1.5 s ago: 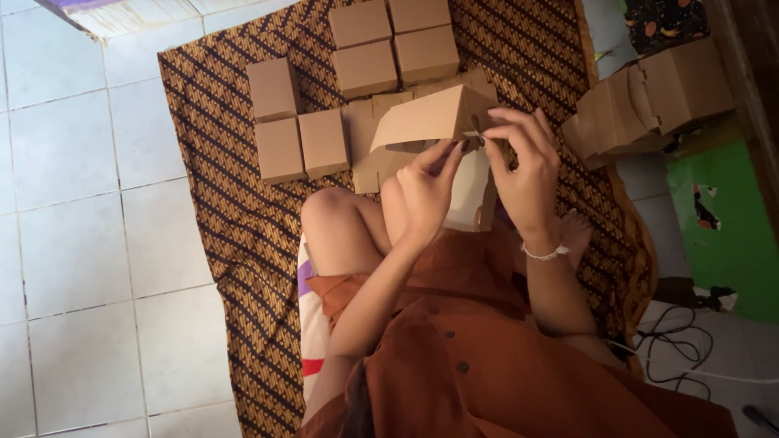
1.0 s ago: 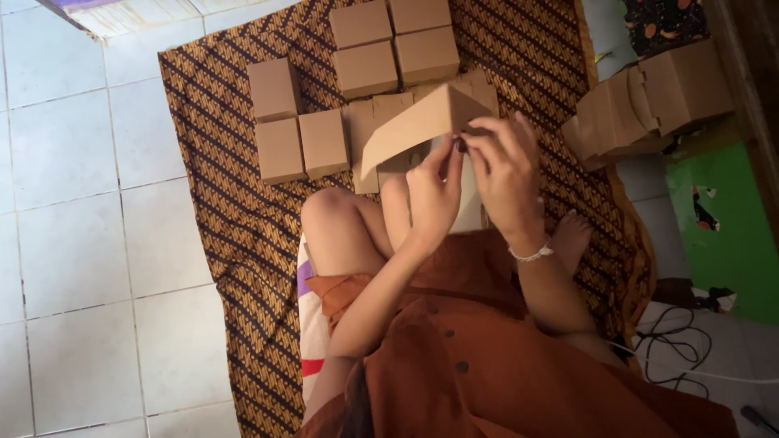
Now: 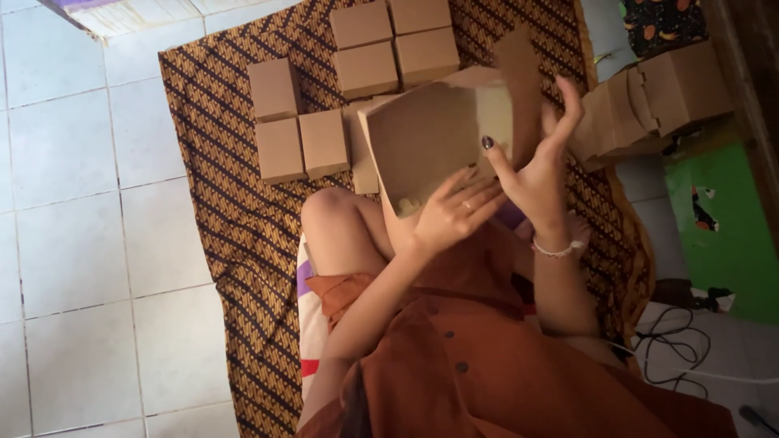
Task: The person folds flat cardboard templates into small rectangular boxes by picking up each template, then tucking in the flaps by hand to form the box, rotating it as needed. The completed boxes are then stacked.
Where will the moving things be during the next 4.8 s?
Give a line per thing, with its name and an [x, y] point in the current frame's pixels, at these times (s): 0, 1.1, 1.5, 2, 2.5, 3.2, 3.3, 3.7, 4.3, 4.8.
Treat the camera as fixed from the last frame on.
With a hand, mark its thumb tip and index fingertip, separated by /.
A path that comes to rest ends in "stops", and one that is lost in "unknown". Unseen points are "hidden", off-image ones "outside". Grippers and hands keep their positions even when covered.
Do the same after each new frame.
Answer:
brown cardboard box: [444, 140] [418, 147] [420, 147] [430, 145] [430, 138] stops
left hand: [493, 200]/[503, 189] [437, 129]/[435, 139] [438, 130]/[436, 137] [448, 143]/[466, 148] [466, 157]/[452, 125] [453, 146]/[439, 137] [453, 147]/[443, 138] [455, 148]/[430, 134] [451, 145]/[419, 129] [450, 150]/[413, 134]
right hand: [492, 145]/[561, 81] [496, 145]/[457, 150] [489, 152]/[461, 161] [464, 149]/[463, 132] [466, 124]/[470, 128] [466, 124]/[470, 121] [468, 120]/[470, 120] [465, 117]/[468, 118] [465, 127]/[468, 126] [464, 128]/[464, 126]

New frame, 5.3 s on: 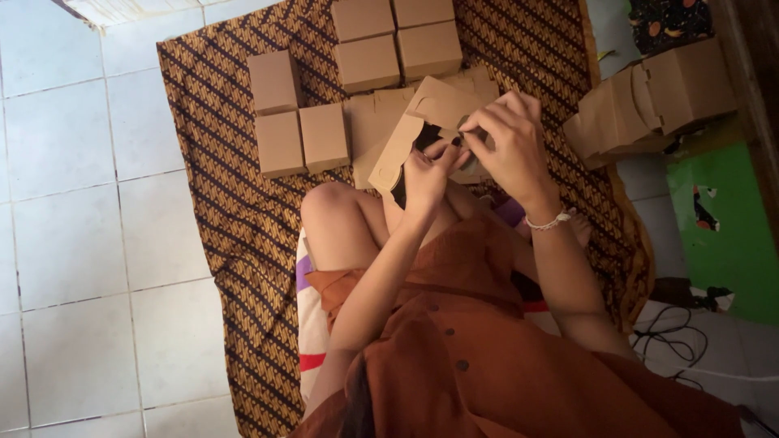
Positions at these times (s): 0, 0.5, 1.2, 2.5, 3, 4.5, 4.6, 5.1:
brown cardboard box: [432, 134] [429, 136] [423, 141] [464, 104] [445, 133] [410, 133] [413, 138] [401, 159]
left hand: [450, 150]/[418, 133] [447, 153]/[428, 138] [435, 135]/[419, 137] [458, 171]/[438, 135] [376, 179]/[406, 159] [387, 146]/[419, 149] [376, 154]/[392, 145] [365, 154]/[353, 121]
right hand: [464, 128]/[467, 130] [462, 136]/[465, 136] [459, 141]/[467, 144] [538, 88]/[574, 41] [534, 101]/[581, 56] [448, 171]/[442, 134] [454, 169]/[443, 130] [459, 180]/[431, 154]

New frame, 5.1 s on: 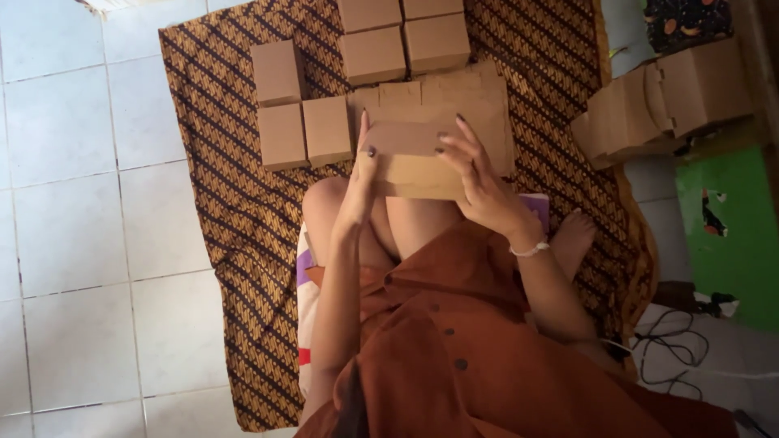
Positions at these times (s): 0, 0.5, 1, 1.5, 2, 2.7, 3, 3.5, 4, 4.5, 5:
brown cardboard box: [414, 158] [406, 116] [416, 116] [292, 74] [274, 78] [276, 58] [328, 83] stops
flat cardboard box template: [432, 116] [432, 116] [432, 116] [432, 116] [432, 116] [432, 116] [432, 116] [432, 116] [432, 116] [439, 143] [438, 140]
left hand: [369, 148]/[358, 115] [422, 160]/[359, 119] [404, 160]/[351, 152] [299, 96]/[267, 110] [273, 93]/[250, 111] [316, 92]/[299, 71] [329, 99]/[309, 84] [346, 205]/[321, 181] [363, 244]/[344, 218] [370, 247]/[343, 223] [369, 243]/[342, 220]
right hand: [463, 177]/[436, 150] [465, 148]/[488, 115] [422, 154]/[459, 113] [438, 168]/[452, 136] [429, 175]/[426, 145] [432, 168]/[426, 141] [436, 167]/[431, 141] [490, 145]/[514, 132] [501, 148]/[531, 136] [505, 158]/[514, 167] [510, 152]/[520, 157]

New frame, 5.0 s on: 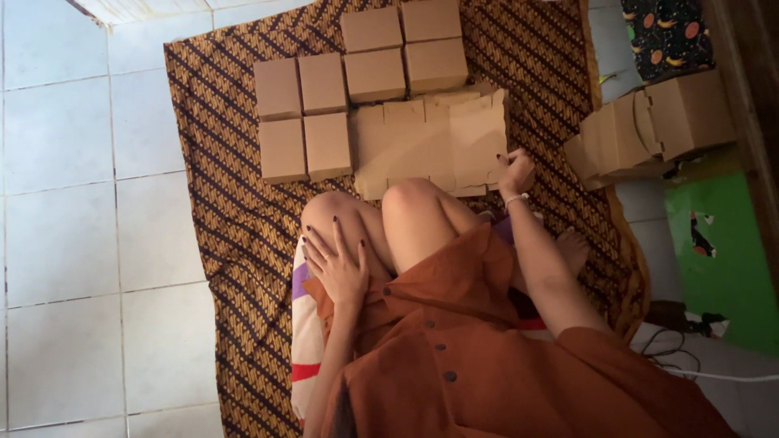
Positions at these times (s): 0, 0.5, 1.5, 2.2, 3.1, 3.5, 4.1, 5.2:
flat cardboard box template: [430, 145] [432, 139] [421, 136] [467, 90] [433, 166] [463, 162] [457, 155] [448, 146]
left hand: [362, 245]/[335, 221] [362, 245]/[334, 221] [362, 243]/[335, 219] [368, 230]/[341, 202] [389, 169]/[398, 135] [415, 181]/[437, 156] [428, 146]/[424, 148] [448, 155]/[454, 143]
right hand: [500, 157]/[510, 161] [497, 146]/[498, 144] [473, 119]/[474, 113] [499, 89]/[500, 86] [448, 186]/[431, 166] [467, 134]/[464, 117] [489, 126]/[486, 129] [473, 137]/[485, 147]

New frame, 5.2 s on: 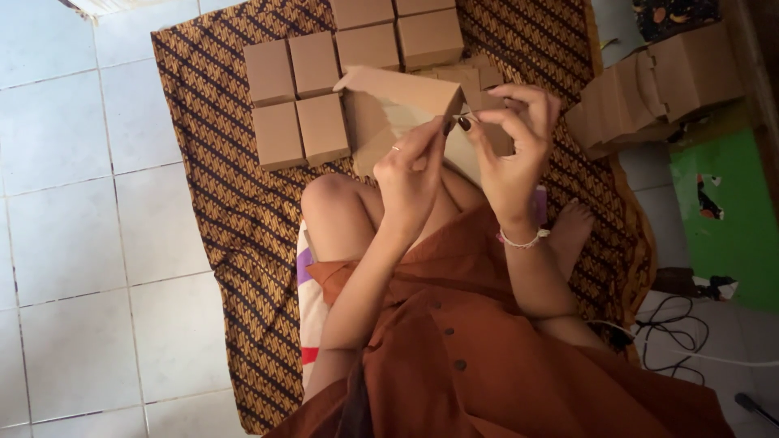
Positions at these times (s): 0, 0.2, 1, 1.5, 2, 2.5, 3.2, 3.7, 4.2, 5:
flat cardboard box template: [432, 122] [432, 123] [427, 118] [426, 118] [429, 121] [421, 110] [416, 123] [406, 115] [437, 140] [449, 148]
left hand: [437, 134]/[442, 120] [437, 134]/[445, 119] [431, 129]/[436, 107] [434, 135]/[435, 109] [445, 134]/[443, 113] [432, 124]/[415, 101] [360, 109]/[381, 98] [360, 104]/[360, 93] [428, 164]/[425, 143] [454, 169]/[440, 177]
right hand: [461, 113]/[474, 123] [463, 110]/[472, 121] [459, 113]/[465, 116] [459, 120]/[461, 124] [462, 121]/[463, 124] [439, 154]/[423, 136] [448, 158]/[484, 108] [460, 168]/[449, 118] [451, 111]/[457, 116] [470, 133]/[475, 144]

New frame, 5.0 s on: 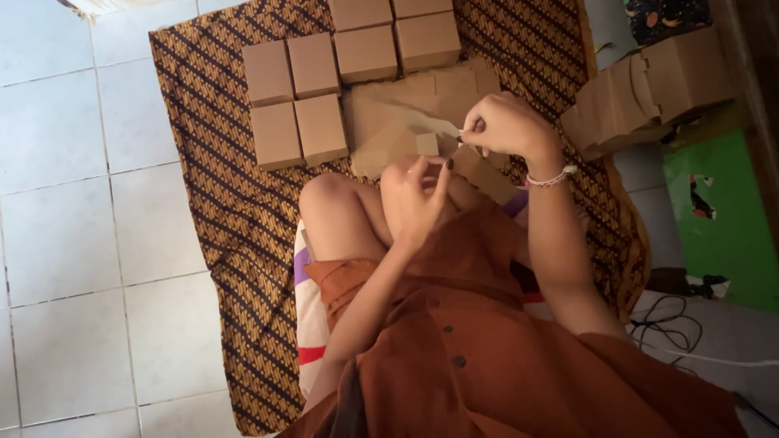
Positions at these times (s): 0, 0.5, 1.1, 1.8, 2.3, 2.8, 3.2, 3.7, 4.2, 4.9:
flat cardboard box template: [448, 148] [447, 146] [441, 144] [438, 139] [438, 137] stops
left hand: [453, 170]/[439, 177] [461, 168]/[458, 169] [448, 153]/[448, 155] [446, 147]/[447, 150] [442, 144]/[443, 148] [442, 144]/[444, 146] [440, 144]/[443, 146] [440, 144]/[443, 146] [437, 140]/[441, 144] [432, 137]/[438, 139]
right hand: [468, 134]/[473, 145] [475, 129]/[475, 135] [467, 140]/[471, 143] [466, 140]/[473, 147] [464, 131]/[464, 135] [462, 145]/[473, 148] [459, 140]/[468, 143] [465, 140]/[461, 139] [469, 133]/[473, 145] [461, 127]/[459, 133]

